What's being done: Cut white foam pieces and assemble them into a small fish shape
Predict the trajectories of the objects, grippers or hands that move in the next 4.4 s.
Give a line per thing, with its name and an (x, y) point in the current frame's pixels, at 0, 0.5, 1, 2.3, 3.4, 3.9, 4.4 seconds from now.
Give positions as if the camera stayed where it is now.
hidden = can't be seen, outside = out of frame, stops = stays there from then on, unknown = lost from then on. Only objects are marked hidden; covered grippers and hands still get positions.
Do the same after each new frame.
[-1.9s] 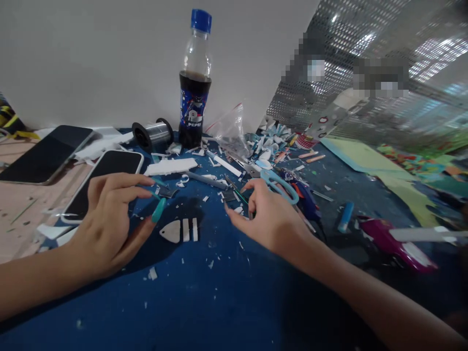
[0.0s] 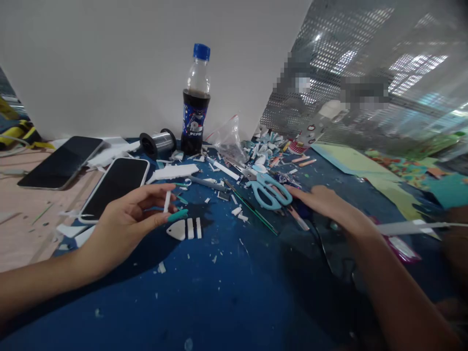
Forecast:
blue hot glue gun: (302, 204) (295, 188) hidden (238, 186) stops

